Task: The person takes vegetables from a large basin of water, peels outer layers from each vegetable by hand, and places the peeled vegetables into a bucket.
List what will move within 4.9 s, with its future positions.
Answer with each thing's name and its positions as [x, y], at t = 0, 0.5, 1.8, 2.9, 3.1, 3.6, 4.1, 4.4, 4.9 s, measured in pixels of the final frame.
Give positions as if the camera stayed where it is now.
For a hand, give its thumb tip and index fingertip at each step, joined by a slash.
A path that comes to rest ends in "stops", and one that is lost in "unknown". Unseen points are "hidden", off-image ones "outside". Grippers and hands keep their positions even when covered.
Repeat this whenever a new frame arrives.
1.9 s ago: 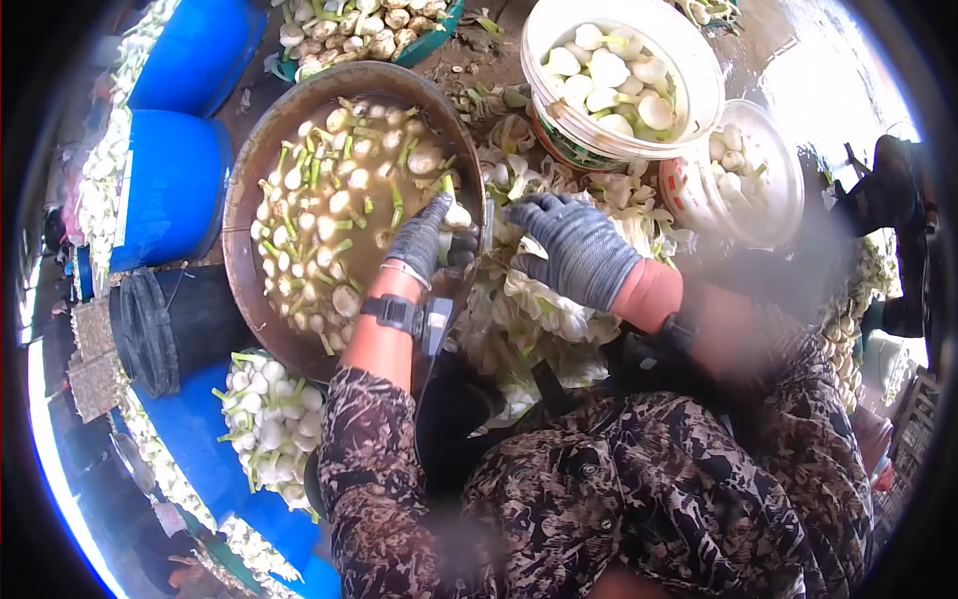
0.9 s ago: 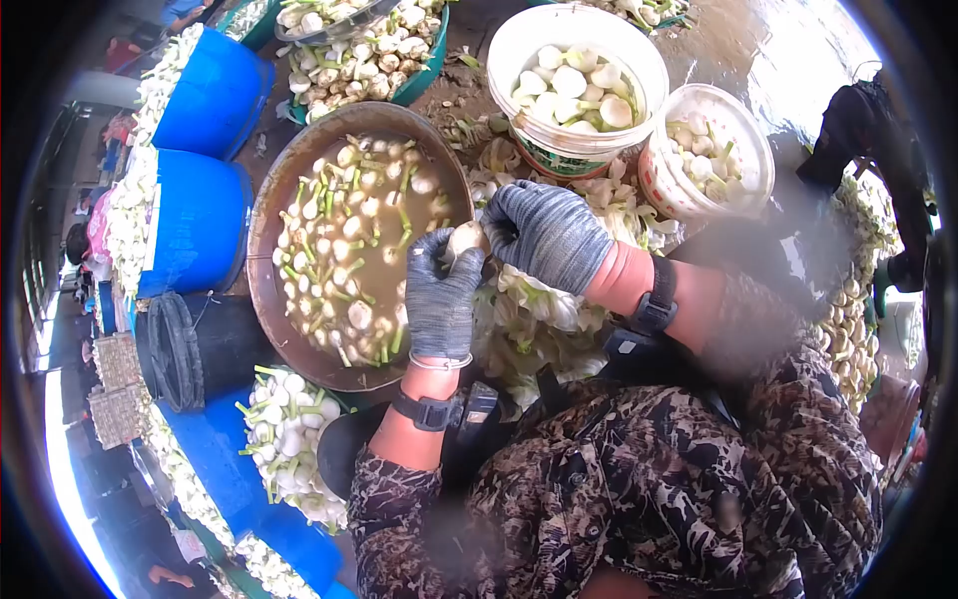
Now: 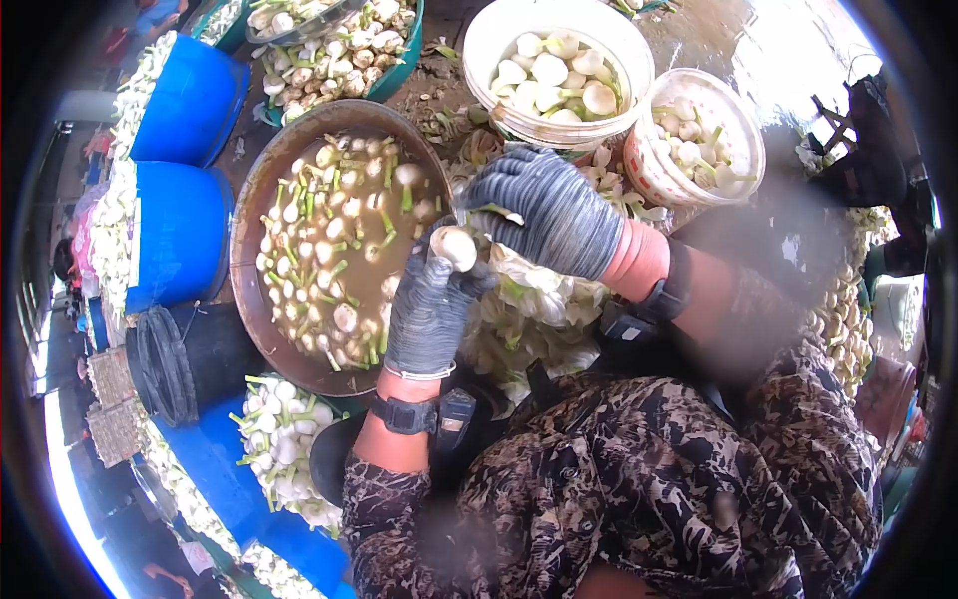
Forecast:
small white garlic bulb with green stem: [454, 247] [468, 258] [478, 274] [620, 113] hidden hidden hidden hidden hidden
white garlic bulb with green stem: hidden hidden hidden hidden hidden [403, 244] [450, 245] [453, 252] [466, 282]
left hand: [438, 255]/[453, 226] [475, 265]/[479, 248] [490, 288]/[451, 216] [630, 130]/[636, 111] [492, 225]/[505, 208] [413, 256]/[410, 249] [467, 266]/[455, 232] [450, 266]/[440, 239] [461, 292]/[452, 262]
right hand: [485, 219]/[481, 202] [480, 241]/[489, 229] [474, 240]/[486, 227] [533, 296]/[528, 287] [539, 308]/[536, 300] [520, 307]/[524, 292] [467, 260]/[456, 226] [481, 248]/[481, 225] [497, 268]/[502, 260]

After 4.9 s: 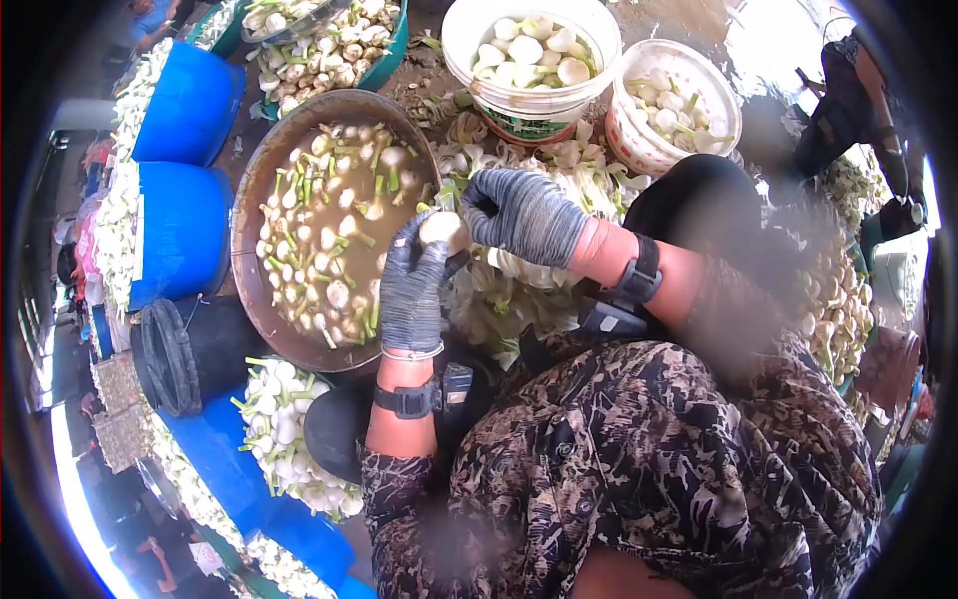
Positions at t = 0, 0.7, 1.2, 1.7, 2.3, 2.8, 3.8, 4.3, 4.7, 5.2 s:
white garlic bulb with green stem: [443, 232] [419, 235] [432, 240] [442, 241] [436, 253] [456, 261] [468, 159] hidden hidden hidden
left hand: [439, 241]/[431, 217] [418, 246]/[410, 225] [440, 248]/[422, 224] [436, 256]/[427, 220] [463, 264]/[417, 208] [472, 269]/[439, 209] [488, 159]/[488, 150] [400, 182]/[399, 170] [413, 232]/[411, 221] [426, 226]/[416, 201]
right hand: [471, 216]/[476, 210] [459, 223]/[467, 216] [459, 229]/[464, 217] [476, 186]/[486, 182] [460, 243]/[450, 227] [462, 238]/[472, 231] [513, 275]/[507, 265] [507, 288]/[506, 275] [493, 283]/[498, 272] [453, 198]/[458, 193]

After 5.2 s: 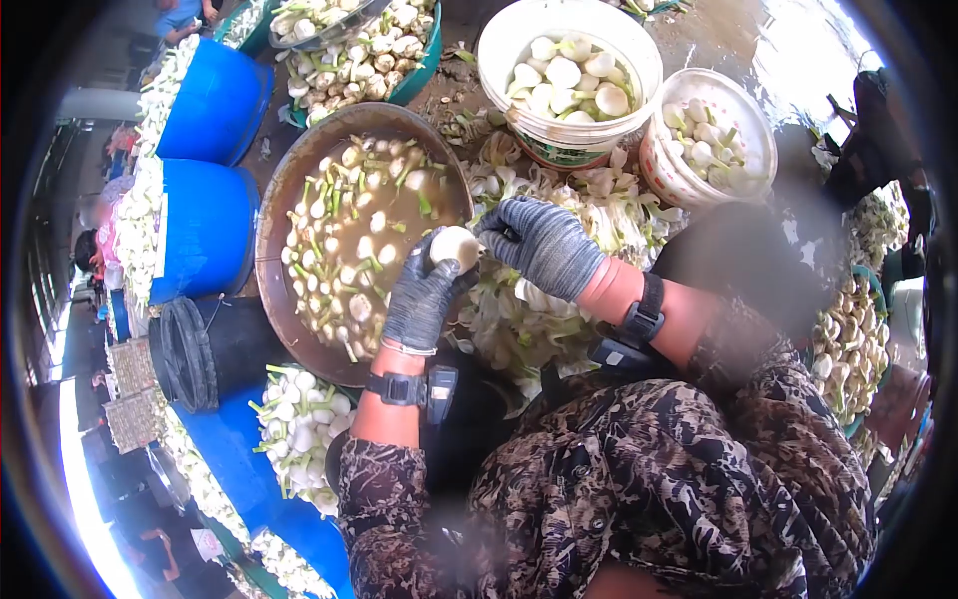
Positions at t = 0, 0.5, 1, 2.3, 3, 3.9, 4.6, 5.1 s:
white garlic bulb with green stem: [454, 249] [482, 259] [474, 276] [486, 274] [478, 297] [502, 109] [553, 40] [553, 40]
left hand: [459, 263]/[450, 233] [479, 309]/[468, 259] [454, 355]/[468, 281] [497, 309]/[478, 263] [486, 329]/[474, 278] [445, 119]/[493, 115] [427, 250]/[429, 271] [443, 258]/[428, 221]
right hand: [488, 240]/[494, 232] [516, 241]/[523, 236] [490, 326]/[477, 304] [501, 301]/[507, 283] [513, 251]/[529, 250] [556, 310]/[554, 306] [517, 296]/[524, 271] [493, 244]/[493, 238]

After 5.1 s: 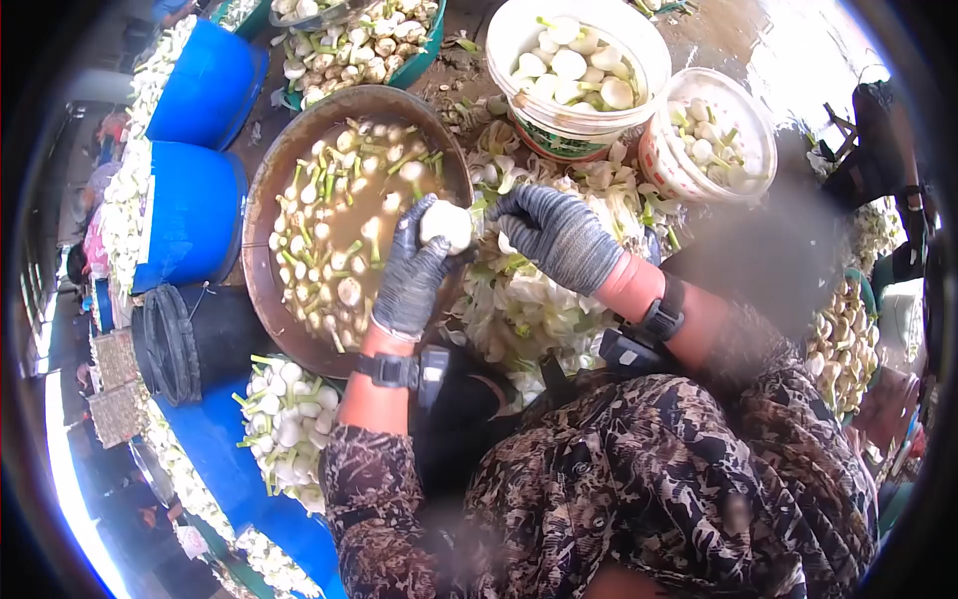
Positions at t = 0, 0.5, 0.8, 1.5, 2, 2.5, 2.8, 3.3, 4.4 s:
white garlic bulb with green stem: [446, 226] [494, 264] [481, 277] [491, 290] [471, 282] [446, 288] [477, 295] [492, 297] [499, 266]
left hand: [448, 240]/[432, 202] [507, 284]/[479, 240] [482, 298]/[470, 245] [513, 303]/[485, 249] [496, 305]/[470, 250] [459, 307]/[440, 259] [496, 314]/[476, 260] [502, 300]/[499, 279] [478, 261]/[478, 231]
right hand: [504, 226]/[503, 220] [525, 253]/[532, 242] [558, 201]/[564, 197] [515, 278]/[523, 269] [518, 276]/[519, 251] [545, 211]/[543, 197] [513, 293]/[513, 276] [513, 291]/[515, 279] [559, 198]/[567, 202]

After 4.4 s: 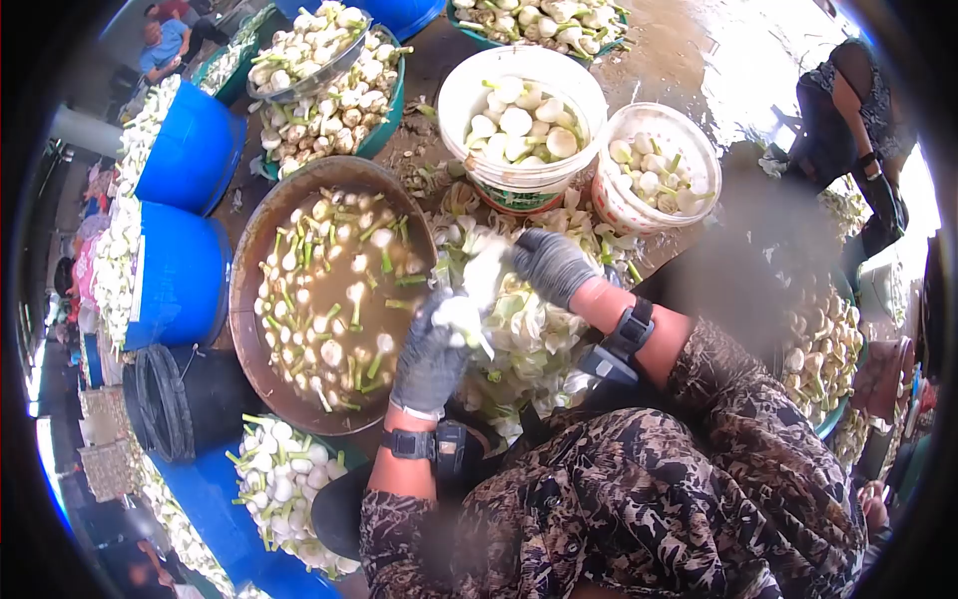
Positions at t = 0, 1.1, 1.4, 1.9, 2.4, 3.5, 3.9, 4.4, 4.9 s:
large white garlic bulb with green stem: hidden [396, 308] [429, 321] [447, 342] [437, 329] [444, 337] [434, 348] [465, 356] [436, 340]
left hand: [440, 314]/[440, 288] [404, 325]/[392, 296] [438, 337]/[420, 297] [443, 356]/[437, 308] [437, 339]/[415, 310] [446, 347]/[426, 317] [411, 356]/[428, 308] [479, 373]/[458, 324] [420, 340]/[438, 323]
right hand: [509, 249]/[519, 252] [461, 320]/[470, 312] [458, 304]/[460, 291] [498, 263]/[504, 259] [460, 309]/[460, 294] [473, 303]/[479, 294] [469, 323]/[463, 309] [477, 284]/[483, 276] [462, 352]/[457, 331]

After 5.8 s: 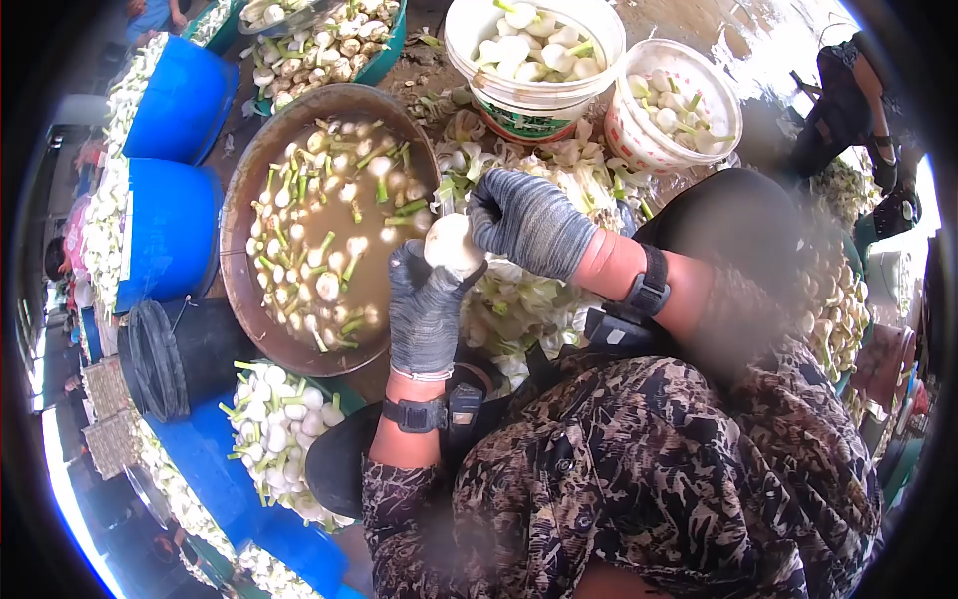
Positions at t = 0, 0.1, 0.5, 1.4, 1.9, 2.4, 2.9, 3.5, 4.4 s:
large white garlic bulb with green stem: [454, 244] [450, 221] [445, 240] [463, 268] [467, 255] [532, 51] hidden hidden hidden
small white garlic bulb with green stem: hidden hidden hidden hidden hidden hidden hidden [421, 199] [456, 244]
left hand: [451, 264]/[429, 245] [440, 268]/[433, 252] [445, 249]/[449, 228] [495, 291]/[461, 229] [471, 263]/[455, 225] [484, 107]/[463, 90] [412, 237]/[408, 230] [438, 214]/[412, 184] [466, 255]/[443, 237]
right hand: [475, 219]/[485, 211] [474, 215]/[487, 207] [478, 235]/[483, 221] [478, 244]/[481, 234] [495, 224]/[496, 220] [516, 285]/[514, 271] [514, 286]/[514, 277] [460, 235]/[475, 186] [489, 238]/[496, 230]

